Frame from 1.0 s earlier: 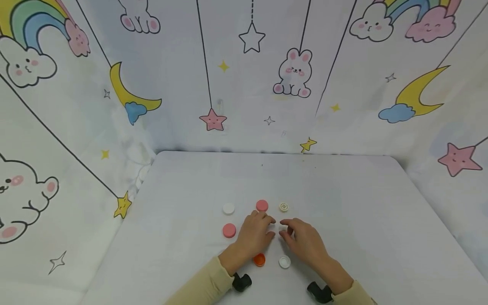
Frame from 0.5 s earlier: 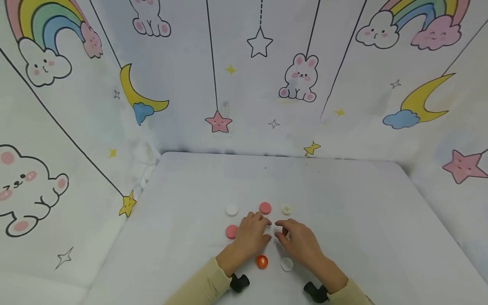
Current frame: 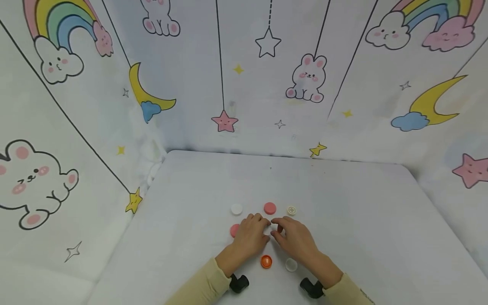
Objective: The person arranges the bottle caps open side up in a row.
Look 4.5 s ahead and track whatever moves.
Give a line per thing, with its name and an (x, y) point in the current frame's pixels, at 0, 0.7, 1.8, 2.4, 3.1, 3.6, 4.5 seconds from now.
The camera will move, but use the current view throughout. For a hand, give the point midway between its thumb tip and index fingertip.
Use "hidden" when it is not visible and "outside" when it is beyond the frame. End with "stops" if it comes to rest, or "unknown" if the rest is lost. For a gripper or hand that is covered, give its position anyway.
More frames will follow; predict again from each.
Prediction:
left hand: (271, 232) (267, 231) (270, 229) (272, 224) stops

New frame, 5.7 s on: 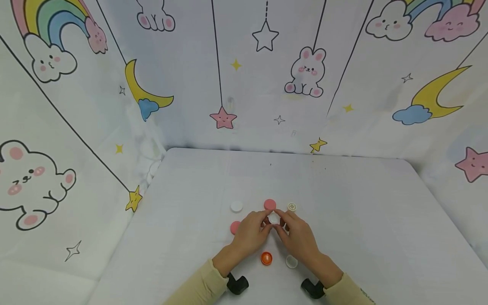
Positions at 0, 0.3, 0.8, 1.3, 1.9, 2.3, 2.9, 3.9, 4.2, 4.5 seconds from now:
translucent white bottle cap: (274, 218) (274, 219) (273, 218) (273, 217) (273, 220) (273, 221) (271, 226) stops
left hand: (273, 219) (273, 219) (273, 218) (272, 219) (272, 221) (272, 223) (271, 228) (271, 229) (269, 228) (264, 228)
right hand: (276, 220) (275, 220) (275, 220) (276, 220) (275, 222) (275, 224) (274, 229) (274, 231) (273, 230) (269, 231)

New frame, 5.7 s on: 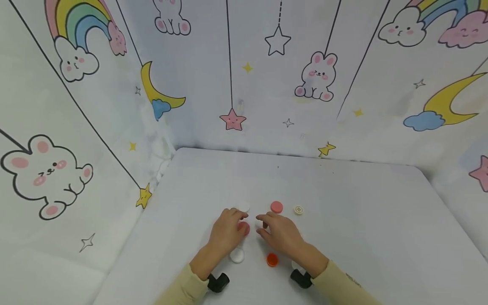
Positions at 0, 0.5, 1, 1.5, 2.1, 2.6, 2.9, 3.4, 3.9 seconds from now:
left hand: (248, 222) (244, 223) (243, 226) (242, 230) stops
right hand: (259, 227) (253, 225) (252, 225) (252, 226) (252, 227) (250, 228) stops

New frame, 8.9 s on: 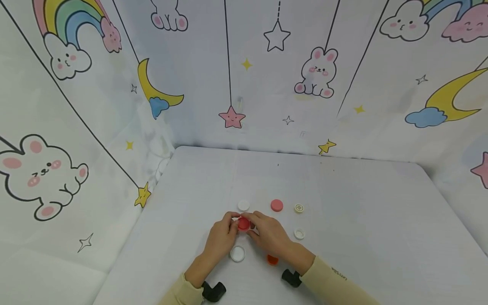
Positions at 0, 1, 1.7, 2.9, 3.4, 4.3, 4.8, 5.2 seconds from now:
left hand: (240, 221) (244, 224) (244, 228) (244, 231) (244, 231) (244, 229) (241, 226) (241, 212)
right hand: (245, 225) (247, 224) (248, 226) (247, 230) (248, 231) (249, 231) (249, 228) (251, 214)

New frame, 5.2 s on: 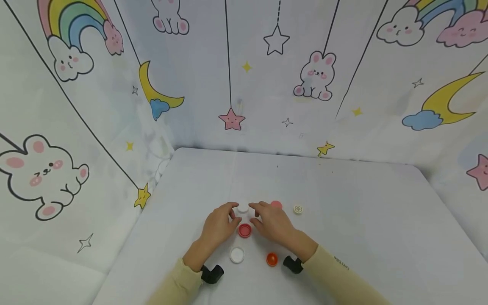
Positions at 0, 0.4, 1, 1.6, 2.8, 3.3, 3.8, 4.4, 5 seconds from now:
left hand: (241, 213) (240, 207) (239, 208) (240, 209) (242, 208) (243, 206) (244, 202) (245, 199) (244, 197)
right hand: (251, 215) (252, 207) (253, 204) (249, 207) (248, 208) (248, 206) (249, 202) stops

